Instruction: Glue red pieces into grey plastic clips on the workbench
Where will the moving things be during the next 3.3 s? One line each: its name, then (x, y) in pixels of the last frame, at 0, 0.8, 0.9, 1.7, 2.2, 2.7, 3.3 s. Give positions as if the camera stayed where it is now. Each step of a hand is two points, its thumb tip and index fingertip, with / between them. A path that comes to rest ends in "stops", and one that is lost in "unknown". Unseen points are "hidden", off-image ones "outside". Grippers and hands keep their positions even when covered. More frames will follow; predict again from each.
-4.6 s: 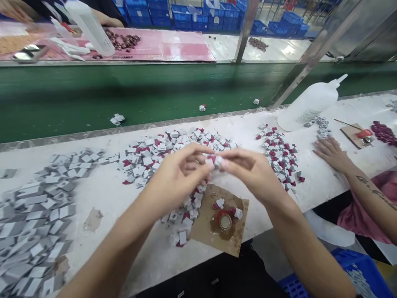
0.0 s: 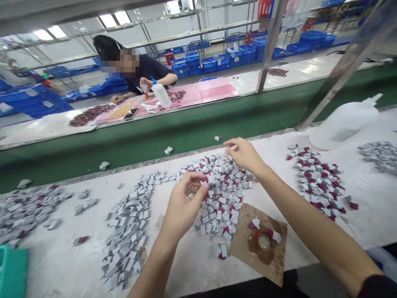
red and grey plastic piece: (205, 181) (215, 133) (214, 134) (190, 169) stops
grey plastic clip: (203, 183) (213, 134) (212, 135) (189, 170) stops
red and grey plastic piece: hidden (260, 169) (273, 186) (278, 238) (278, 245) (279, 248) (274, 241)
left hand: (208, 182)/(205, 180) (216, 126)/(212, 126) (212, 133)/(208, 132) (186, 241)/(181, 232) (198, 235)/(194, 223) (151, 246)/(146, 243) (183, 242)/(177, 237)
right hand: (223, 151)/(219, 147) (255, 171)/(253, 167) (270, 187)/(267, 182) (279, 243)/(278, 233) (280, 252)/(280, 240) (281, 254)/(280, 244) (280, 248)/(274, 241)

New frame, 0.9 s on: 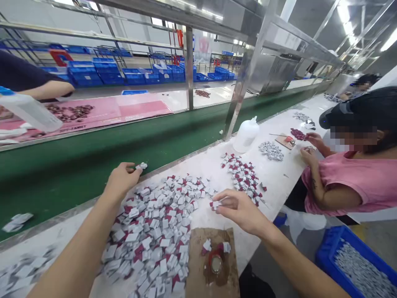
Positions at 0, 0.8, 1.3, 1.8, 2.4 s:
red and grey plastic piece: (143, 166) (88, 244) stops
grey plastic clip: (140, 168) (85, 247) stops
red and grey plastic piece: (215, 204) (229, 259) (230, 266) (232, 268) (227, 264)
left hand: (143, 162)/(137, 161) outside outside outside outside
right hand: (213, 207)/(209, 203) (229, 266)/(228, 252) (233, 274)/(231, 259) (234, 275)/(233, 262) (233, 268)/(227, 263)

